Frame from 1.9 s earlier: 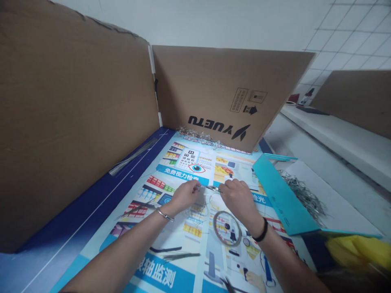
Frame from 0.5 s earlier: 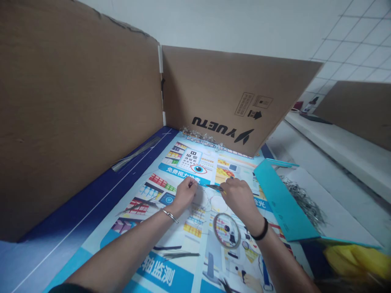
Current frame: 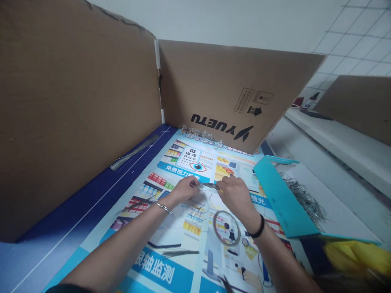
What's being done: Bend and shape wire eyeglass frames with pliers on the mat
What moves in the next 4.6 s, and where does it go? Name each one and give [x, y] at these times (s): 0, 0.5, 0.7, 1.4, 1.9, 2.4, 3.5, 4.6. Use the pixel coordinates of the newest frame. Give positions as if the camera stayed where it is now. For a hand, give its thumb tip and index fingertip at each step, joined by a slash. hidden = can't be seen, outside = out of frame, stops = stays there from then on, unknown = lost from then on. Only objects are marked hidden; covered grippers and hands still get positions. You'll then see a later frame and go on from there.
thin wire eyeglass frame: [202, 198] [201, 199] [201, 199] [204, 197] [204, 197] [204, 196] [199, 190] [205, 197]
left hand: [197, 190]/[199, 187] [195, 188]/[194, 188] [195, 188]/[195, 187] [199, 187]/[201, 182] [199, 184]/[200, 186] [198, 182]/[198, 185] [192, 174]/[191, 177] [203, 182]/[200, 187]

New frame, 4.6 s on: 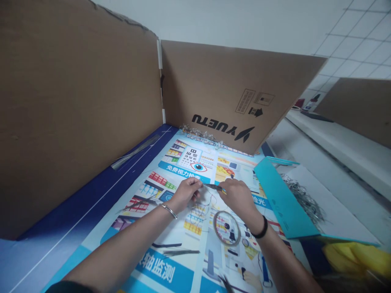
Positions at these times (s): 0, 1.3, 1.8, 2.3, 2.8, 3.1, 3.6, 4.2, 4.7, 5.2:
thin wire eyeglass frame: [206, 197] [205, 199] [206, 199] [205, 198] [205, 199] [204, 199] [200, 203] [199, 203] [201, 199] [202, 198]

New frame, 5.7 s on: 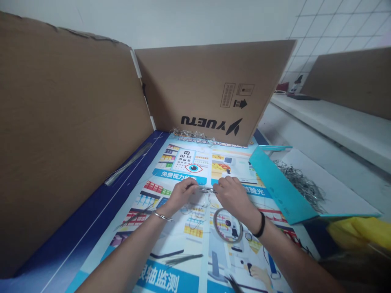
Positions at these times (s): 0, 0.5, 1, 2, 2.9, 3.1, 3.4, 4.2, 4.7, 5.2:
left hand: [196, 186]/[197, 188] [198, 188]/[199, 191] [199, 189]/[199, 192] [198, 191]/[200, 193] [199, 193]/[199, 196] [199, 193]/[199, 196] [198, 191]/[199, 193] [198, 193]/[199, 196] [193, 183]/[193, 184] [194, 186]/[194, 187]

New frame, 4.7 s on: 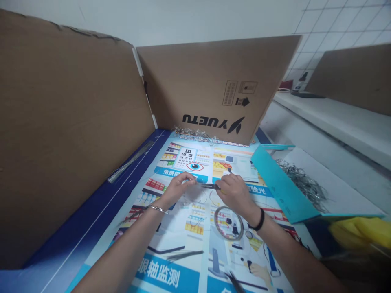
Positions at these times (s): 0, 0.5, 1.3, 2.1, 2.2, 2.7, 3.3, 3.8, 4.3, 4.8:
thin wire eyeglass frame: [201, 191] [197, 194] [195, 201] [196, 199] stops
left hand: [194, 181]/[194, 182] [195, 184]/[195, 186] [196, 188]/[194, 188] [197, 186]/[195, 187] [197, 185]/[195, 187] [198, 188]/[198, 190] [198, 188]/[198, 189] [198, 188]/[198, 189] [199, 190]/[199, 191] [198, 186]/[197, 187]

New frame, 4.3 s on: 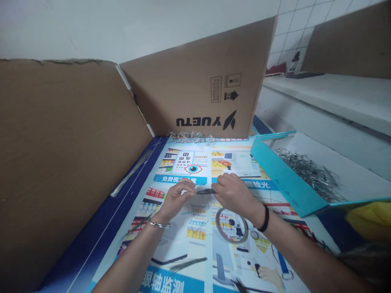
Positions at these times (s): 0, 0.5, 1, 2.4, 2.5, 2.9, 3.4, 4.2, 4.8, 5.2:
yellow-handled pliers: [211, 191] [213, 189] [217, 184] [226, 207] [222, 207] [217, 207] [212, 206] [216, 194] [214, 217] [214, 218]
thin wire eyeglass frame: [196, 206] [196, 203] [191, 190] [184, 216] [182, 218] [188, 220] [189, 218] [186, 193] stops
left hand: [194, 194]/[194, 196] [193, 190]/[192, 191] [181, 179]/[180, 182] [171, 208]/[174, 210] [168, 211]/[171, 212] [174, 211]/[177, 213] [177, 208]/[180, 211] [179, 181]/[180, 182] stops
right hand: [218, 190]/[218, 192] [218, 188]/[217, 189] [216, 186]/[215, 183] [226, 210]/[224, 204] [223, 212]/[221, 203] [221, 209]/[220, 204] [218, 206]/[219, 208] [216, 196]/[219, 194] [218, 215]/[221, 216] [218, 214]/[219, 217]

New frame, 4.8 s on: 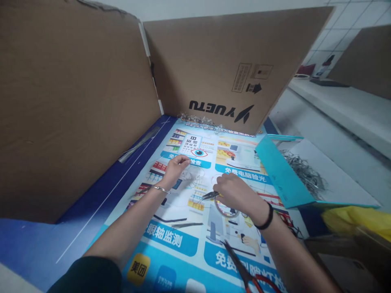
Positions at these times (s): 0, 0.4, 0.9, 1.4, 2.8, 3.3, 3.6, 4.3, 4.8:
yellow-handled pliers: [215, 195] [215, 195] [214, 193] [216, 190] [213, 195] [213, 190] [216, 175] [212, 175] [216, 172]
left hand: [190, 161]/[189, 162] [191, 161]/[190, 162] [191, 161]/[190, 163] [190, 161]/[190, 162] [192, 162]/[191, 162] [192, 163]/[192, 162] [193, 163]/[195, 161] [196, 164]/[197, 168] [200, 169]/[199, 174]
right hand: [220, 194]/[221, 195] [219, 193]/[220, 195] [219, 191]/[220, 194] [222, 189]/[222, 192] [216, 191]/[219, 195] [218, 188]/[220, 192] [221, 175]/[219, 176] [216, 176]/[215, 175] [218, 173]/[218, 171]

